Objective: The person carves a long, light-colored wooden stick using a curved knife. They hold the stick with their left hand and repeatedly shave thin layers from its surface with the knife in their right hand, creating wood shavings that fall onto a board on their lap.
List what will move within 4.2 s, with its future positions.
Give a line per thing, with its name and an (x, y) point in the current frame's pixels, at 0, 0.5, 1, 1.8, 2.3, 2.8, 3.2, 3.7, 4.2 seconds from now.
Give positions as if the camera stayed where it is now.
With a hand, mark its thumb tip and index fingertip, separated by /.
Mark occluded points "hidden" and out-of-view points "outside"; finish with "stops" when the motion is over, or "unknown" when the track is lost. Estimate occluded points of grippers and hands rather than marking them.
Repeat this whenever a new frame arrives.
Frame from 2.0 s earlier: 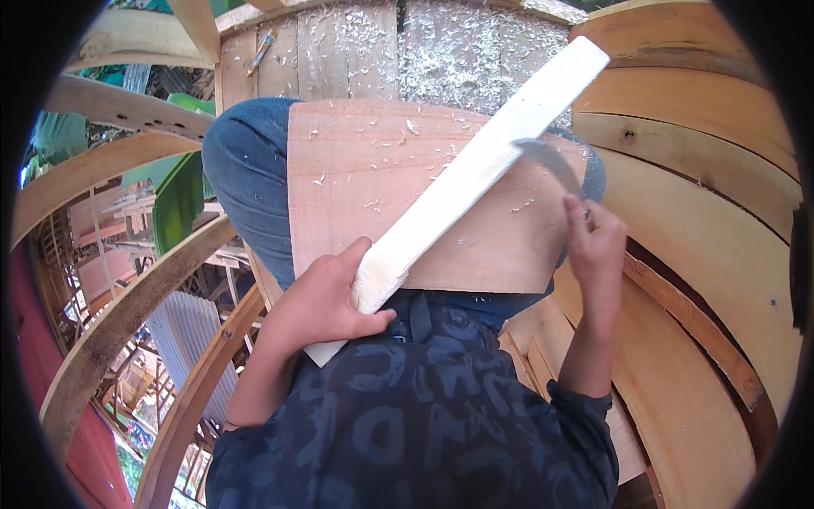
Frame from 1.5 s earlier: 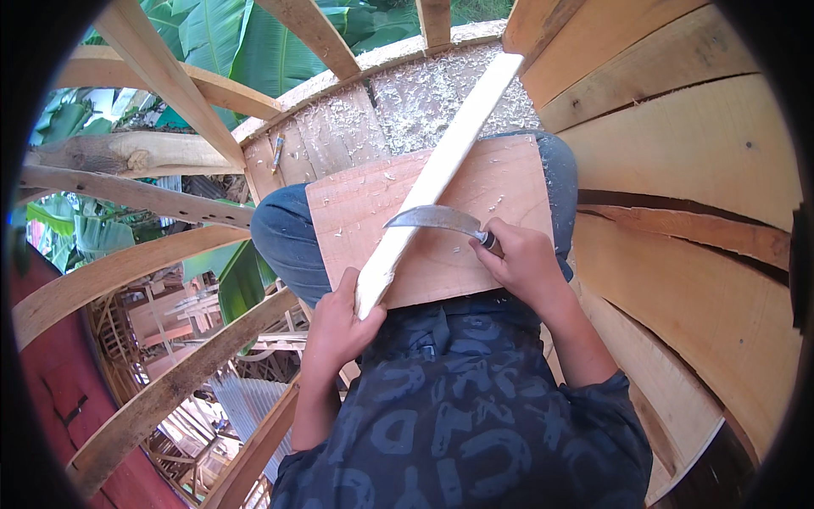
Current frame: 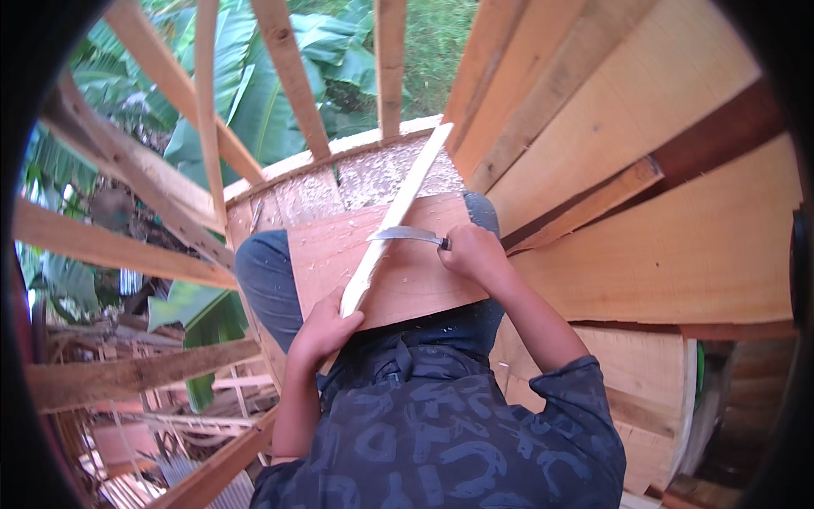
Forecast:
long pale wooden stick: (393, 220) (377, 223) (389, 239) (393, 242) (384, 236) (388, 240) (384, 239) (384, 242) (379, 246)
curved knife: (420, 234) (421, 209) (425, 237) (433, 226) (429, 200) (466, 167) (420, 195) stops
left hand: (356, 313)/(352, 292) (361, 305)/(359, 281) (371, 332)/(370, 315) (367, 335)/(368, 319) (365, 327)/(369, 314) (362, 338)/(370, 316) (363, 336)/(366, 327) (360, 341)/(363, 335) (361, 338)/(365, 336)
right hand: (448, 241)/(459, 244) (442, 213)/(454, 211) (448, 237)/(462, 237) (453, 220)/(464, 221) (449, 200)/(456, 201) (476, 189)/(486, 194) (443, 198)/(455, 200) (441, 202)/(454, 205) (449, 194)/(461, 195)

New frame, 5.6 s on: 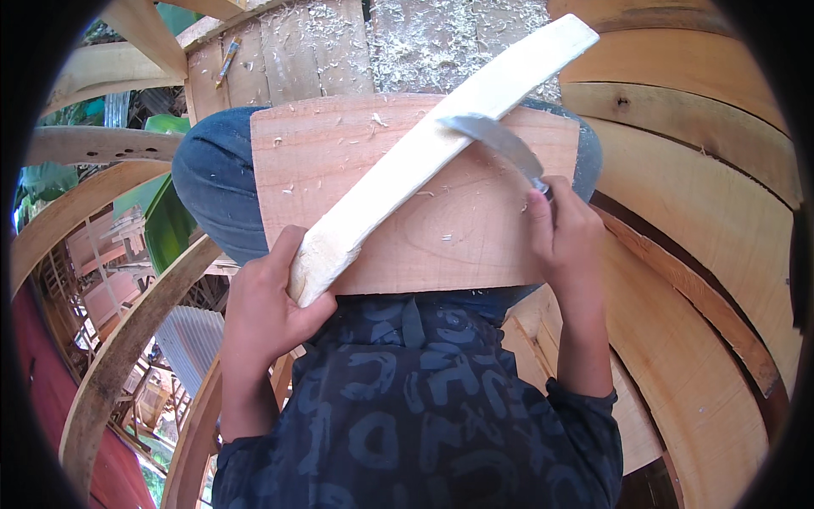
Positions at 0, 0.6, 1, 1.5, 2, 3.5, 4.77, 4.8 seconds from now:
long pale wooden stick: (430, 146) (432, 155) (431, 157) (431, 159) (426, 161) (435, 172) (420, 172) (421, 170)
curved knife: (509, 146) (489, 173) (485, 163) (472, 184) (492, 152) (493, 180) (488, 178) (471, 192)
left hand: (325, 289)/(306, 250) (326, 292)/(311, 252) (328, 292)/(312, 252) (330, 293)/(314, 249) (337, 289)/(317, 243) (340, 293)/(321, 242) (327, 292)/(323, 249) (326, 292)/(323, 249)
right hand: (521, 198)/(535, 196) (499, 221)/(517, 223) (504, 215)/(522, 219) (502, 215)/(517, 222) (507, 212)/(524, 222) (531, 212)/(543, 222) (513, 218)/(528, 224) (504, 223)/(521, 227)

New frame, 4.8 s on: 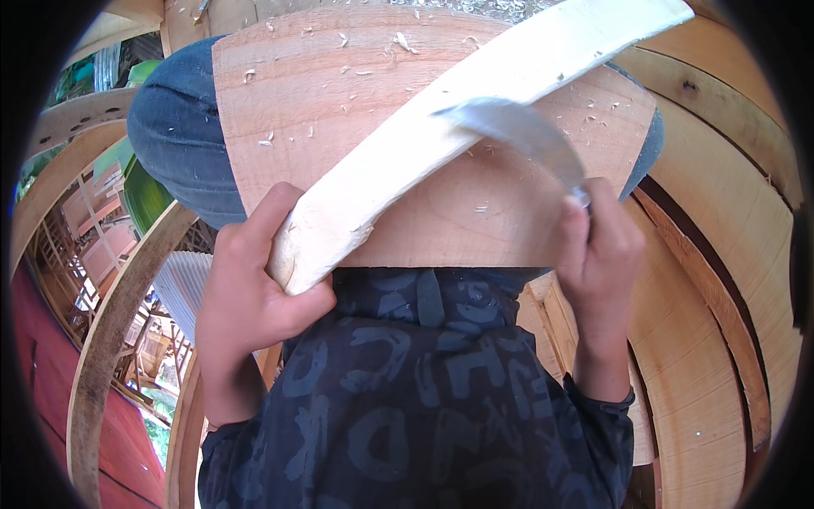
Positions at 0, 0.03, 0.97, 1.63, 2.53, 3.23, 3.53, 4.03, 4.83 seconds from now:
long pale wooden stick: (449, 117) (450, 115) (454, 116) (487, 102) (478, 103) (464, 121) (474, 123) (484, 121) (493, 122)
curved knife: (534, 136) (511, 150) (526, 115) (553, 106) (637, 108) (534, 120) (482, 156) (527, 140) (542, 121)
left hand: (320, 270)/(313, 215) (319, 270)/(314, 215) (322, 271)/(318, 217) (330, 274)/(319, 220) (322, 264)/(300, 203) (336, 270)/(295, 251) (347, 255)/(315, 247) (347, 254)/(316, 252) (355, 253)/(327, 250)
right hand: (561, 193)/(576, 202) (549, 198)/(567, 205) (554, 178)/(571, 191) (578, 168)/(585, 184) (621, 167)/(619, 187) (545, 191)/(554, 198) (498, 199)/(531, 210) (540, 168)/(576, 182) (545, 158)/(592, 182)

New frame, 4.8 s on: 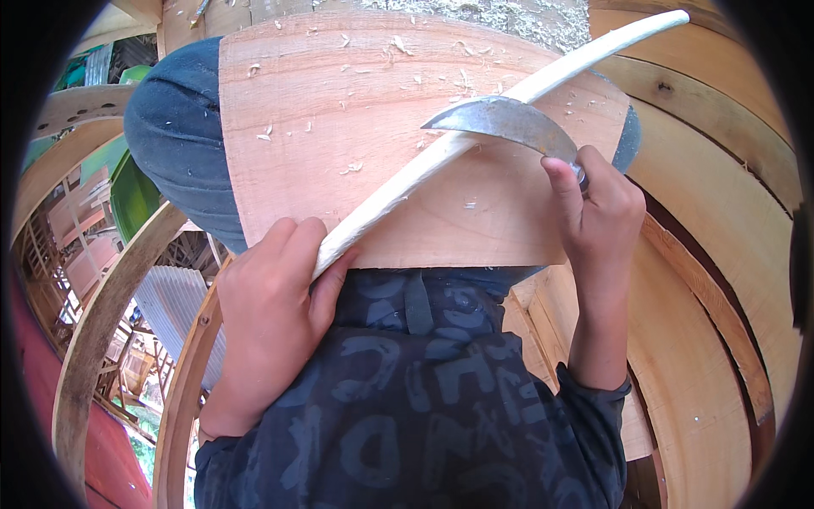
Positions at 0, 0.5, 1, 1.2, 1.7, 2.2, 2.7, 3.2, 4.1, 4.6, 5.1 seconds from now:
long pale wooden stick: (481, 125) (491, 126) (488, 122) (479, 109) (443, 81) (441, 65) (448, 76) (444, 77) (442, 113) (452, 128) (465, 139)
curved knife: (527, 125) (574, 125) (662, 117) (584, 95) (553, 79) (623, 80) (600, 90) (462, 167) (500, 144) (509, 153) (668, 140)
left hand: (347, 253)/(320, 249) (347, 255)/(325, 244) (343, 257)/(320, 245) (327, 253)/(317, 226) (272, 249)/(271, 223) (263, 241)/(259, 216) (259, 247)/(238, 200) (253, 249)/(239, 217) (275, 300)/(260, 262) (273, 304)/(262, 270) (270, 312)/(262, 278)
right hand: (530, 159)/(575, 182) (587, 156)/(603, 188) (645, 150)/(642, 174) (571, 176)/(586, 167) (555, 145)/(569, 165) (610, 123)/(598, 154) (598, 134)/(588, 151) (484, 213)/(503, 212) (522, 181)/(555, 204) (546, 188)/(571, 217) (639, 165)/(639, 204)

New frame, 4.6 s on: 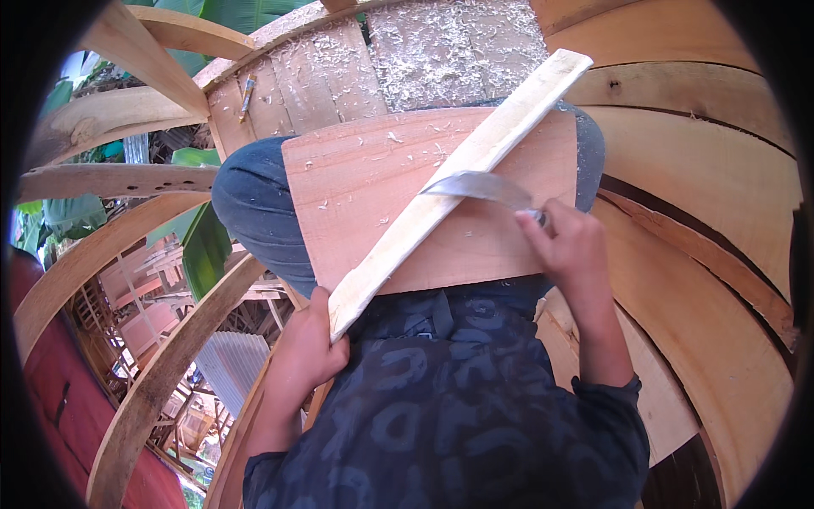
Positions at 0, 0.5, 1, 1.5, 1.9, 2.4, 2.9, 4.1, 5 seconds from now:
long pale wooden stick: (454, 181) (466, 187) (460, 190) (455, 196) (453, 197) (451, 189) (455, 186) (456, 184) (449, 184)
curved knife: (493, 188) (622, 129) (514, 184) (462, 226) (508, 174) (468, 212) (458, 224) (466, 204) (454, 210)
left hand: (336, 332)/(327, 307) (335, 338)/(327, 312) (337, 339)/(334, 316) (335, 340)/(334, 316) (336, 340)/(336, 316) (340, 343)/(339, 313) (344, 345)/(348, 318) (347, 346)/(353, 319) (356, 348)/(363, 324)
right hand: (526, 207)/(558, 225) (602, 162)/(618, 195) (530, 193)/(570, 208) (482, 234)/(526, 233) (508, 210)/(555, 222) (485, 221)/(538, 229) (488, 216)/(539, 230) (490, 209)/(546, 221) (478, 210)/(541, 214)

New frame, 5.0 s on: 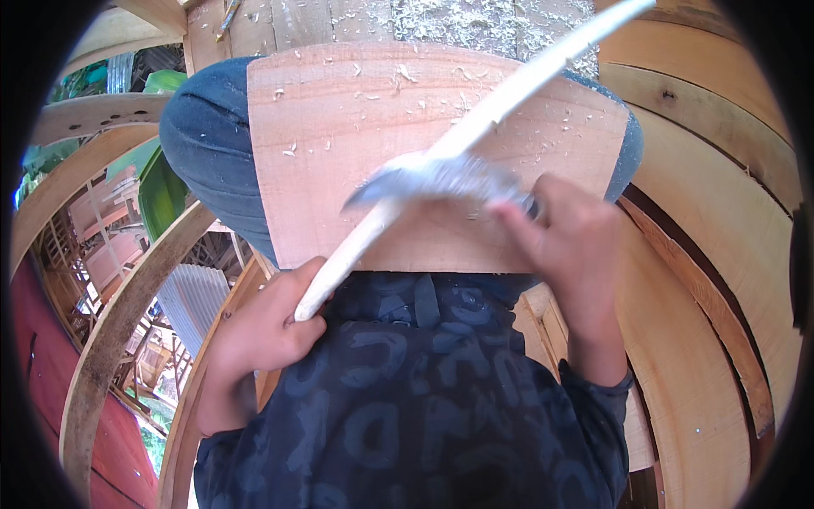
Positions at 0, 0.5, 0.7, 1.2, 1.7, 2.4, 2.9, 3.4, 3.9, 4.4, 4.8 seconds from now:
long pale wooden stick: (455, 144) (451, 147) (447, 149) (459, 139) (436, 104) (471, 114) (486, 97) (485, 101) (482, 108) (475, 100) (475, 107)
curved knife: (458, 179) (569, 79) (536, 91) (491, 145) (637, 61) (659, 34) (625, 71) (530, 123) (491, 146) (526, 113) (501, 126)
left hand: (314, 329)/(324, 298) (312, 332)/(324, 301) (311, 329)/(322, 298) (309, 329)/(319, 302) (292, 323)/(303, 304) (319, 273)/(263, 252) (331, 262)/(314, 203) (362, 239)/(335, 186) (353, 255)/(328, 206) (355, 256)/(336, 210) (348, 262)/(329, 213)
right hand: (490, 188)/(561, 209) (539, 143)/(590, 190) (534, 147)/(585, 191) (558, 142)/(602, 178) (618, 87)/(621, 148) (653, 63)/(642, 105) (619, 103)/(615, 135) (544, 148)/(564, 177) (505, 165)/(536, 192) (538, 132)/(571, 162) (532, 145)/(564, 173)

